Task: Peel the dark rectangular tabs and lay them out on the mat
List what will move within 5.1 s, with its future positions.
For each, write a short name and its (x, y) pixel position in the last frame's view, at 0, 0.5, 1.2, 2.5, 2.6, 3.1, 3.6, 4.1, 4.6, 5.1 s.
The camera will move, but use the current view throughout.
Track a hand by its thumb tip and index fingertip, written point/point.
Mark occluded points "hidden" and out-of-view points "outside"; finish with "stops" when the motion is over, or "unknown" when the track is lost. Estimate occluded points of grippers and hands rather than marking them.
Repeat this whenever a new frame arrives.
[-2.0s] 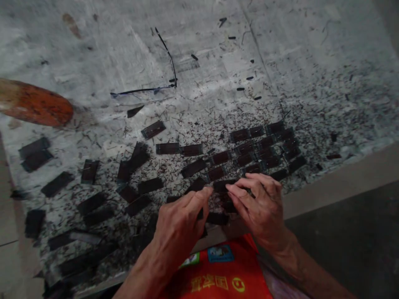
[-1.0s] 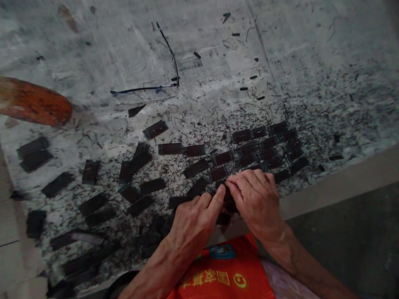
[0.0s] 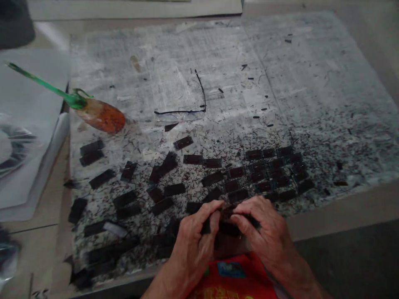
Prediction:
dark rectangular tab: hidden (214, 218) (232, 188) (230, 185) stops
left hand: (216, 213)/(225, 204) (213, 209)/(218, 213) (213, 217)/(223, 204) (204, 215)/(223, 192) (205, 215)/(223, 192) (203, 215)/(223, 192) (201, 216)/(222, 193) (202, 216)/(223, 192) (203, 215)/(222, 193) (207, 214)/(221, 192)
right hand: (234, 213)/(234, 216) (216, 218)/(218, 222) (242, 195)/(240, 195) (239, 186)/(236, 181) (238, 185)/(236, 180) (240, 183)/(239, 176) (240, 182)/(240, 177) (240, 181)/(239, 177) (246, 198)/(233, 189) (238, 203)/(228, 187)

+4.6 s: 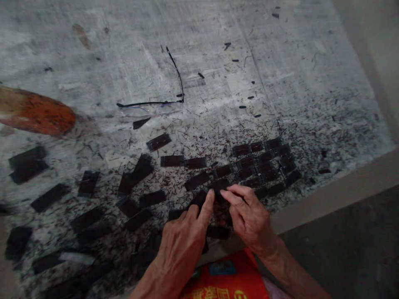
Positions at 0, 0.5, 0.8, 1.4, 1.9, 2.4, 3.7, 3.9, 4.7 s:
bunch of dark tabs: hidden hidden (203, 239) (198, 224) (193, 248) (191, 248) hidden hidden hidden
dark rectangular tab: hidden hidden hidden hidden (202, 238) (198, 229) (222, 174) (222, 174) (224, 171)
left hand: (190, 222)/(209, 195) (194, 221)/(208, 195) (197, 216)/(209, 196) (199, 212)/(207, 199) (188, 202)/(208, 200) (191, 199)/(204, 203) (201, 209)/(217, 182) (202, 208)/(216, 181) (198, 206)/(215, 181)
right hand: (235, 201)/(221, 192) (227, 206)/(215, 190) (226, 208)/(210, 193) (194, 261)/(194, 257) (205, 236)/(209, 235) (202, 234)/(209, 235) (231, 175)/(226, 174) (231, 174)/(226, 174) (232, 171)/(232, 163)

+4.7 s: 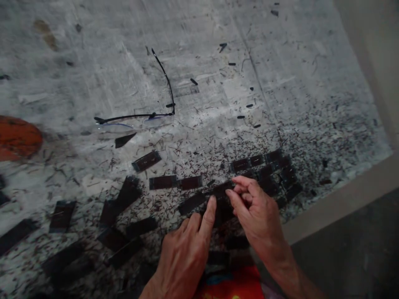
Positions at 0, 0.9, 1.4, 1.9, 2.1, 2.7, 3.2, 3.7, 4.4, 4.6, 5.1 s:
left hand: (194, 231)/(212, 202) (196, 227)/(212, 201) (196, 225)/(210, 198) (197, 223)/(212, 195) (198, 221)/(210, 193) (211, 229)/(222, 210) (235, 212)/(250, 206) (234, 212)/(250, 207) (238, 217)/(249, 209) (238, 215)/(248, 209) (242, 216)/(247, 210)
right hand: (231, 190)/(231, 180) (234, 207)/(222, 196) (225, 208)/(218, 190) (235, 202)/(222, 185) (240, 202)/(223, 186) (232, 227)/(226, 233) (236, 231)/(226, 233) (248, 242)/(236, 249) (264, 226)/(255, 226) (264, 226)/(254, 225) (259, 222)/(250, 220)

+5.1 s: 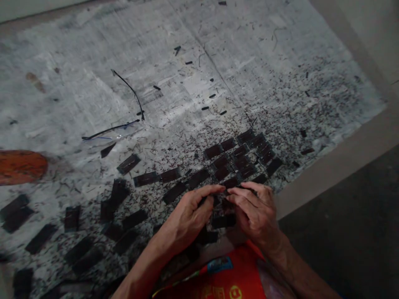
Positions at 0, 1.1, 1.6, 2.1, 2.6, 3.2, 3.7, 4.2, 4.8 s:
bunch of dark tabs: (206, 218) (192, 244) (185, 245) (180, 244) (161, 247) (125, 223) (136, 214) (139, 211) (121, 233)
dark rectangular tab: hidden (200, 198) (196, 200) (197, 200) (172, 222) (147, 197) (154, 189) (155, 188) (145, 210)
left hand: (214, 196)/(223, 191) (183, 230)/(194, 200) (176, 225)/(186, 203) (169, 223)/(179, 205) (168, 228)/(176, 237) (135, 207)/(144, 220) (145, 201)/(152, 208) (148, 198)/(154, 206) (137, 215)/(139, 229)
right hand: (235, 200)/(228, 200) (216, 205)/(204, 197) (210, 203)/(205, 195) (204, 200)/(199, 197) (179, 220)/(171, 220) (159, 196)/(156, 189) (162, 190)/(164, 184) (163, 185)/(167, 185) (142, 217)/(154, 197)

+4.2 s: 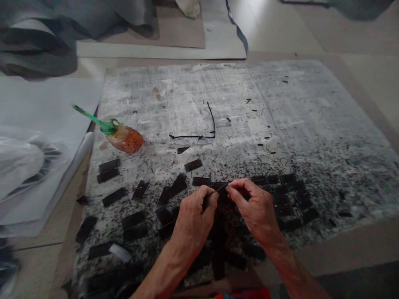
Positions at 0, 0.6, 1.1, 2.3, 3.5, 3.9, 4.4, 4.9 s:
bunch of dark tabs: (206, 203) (197, 213) (195, 225) (188, 252) (189, 264) (147, 282) (152, 271) (146, 252)
dark rectangular tab: (221, 189) (218, 204) (213, 227) (203, 260) (199, 259) (189, 262) (176, 247) (161, 238)
left hand: (217, 195)/(218, 204) (214, 205)/(208, 216) (213, 216)/(207, 224) (205, 241)/(201, 261) (204, 258)/(204, 274) (160, 253)/(167, 260) (165, 254)/(174, 253) (153, 240)/(161, 228)
right hand: (229, 190)/(230, 191) (221, 207)/(223, 196) (219, 223)/(221, 222) (204, 251)/(209, 258) (202, 255)/(206, 261) (201, 251)/(196, 253) (192, 241)/(188, 239) (181, 232)/(177, 227)

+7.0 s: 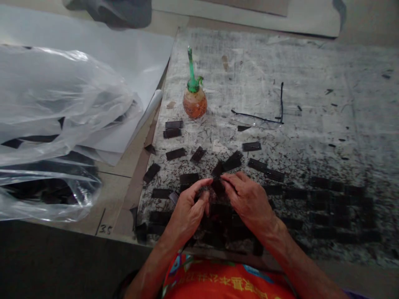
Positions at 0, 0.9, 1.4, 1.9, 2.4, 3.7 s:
bunch of dark tabs: (200, 195) (199, 203) (199, 207) (186, 201) (204, 210) (211, 206)
dark rectangular tab: hidden hidden (215, 211) (217, 192) (217, 188) (218, 188)
left hand: (211, 190)/(214, 182) (208, 188)/(212, 187) (215, 200)/(213, 210) (197, 191)/(200, 185) (207, 205)/(216, 188) (210, 202)/(215, 184)
right hand: (227, 182)/(220, 178) (213, 220)/(215, 216) (221, 214)/(221, 219) (221, 205)/(222, 211) (221, 199)/(223, 207) (220, 198)/(223, 203)

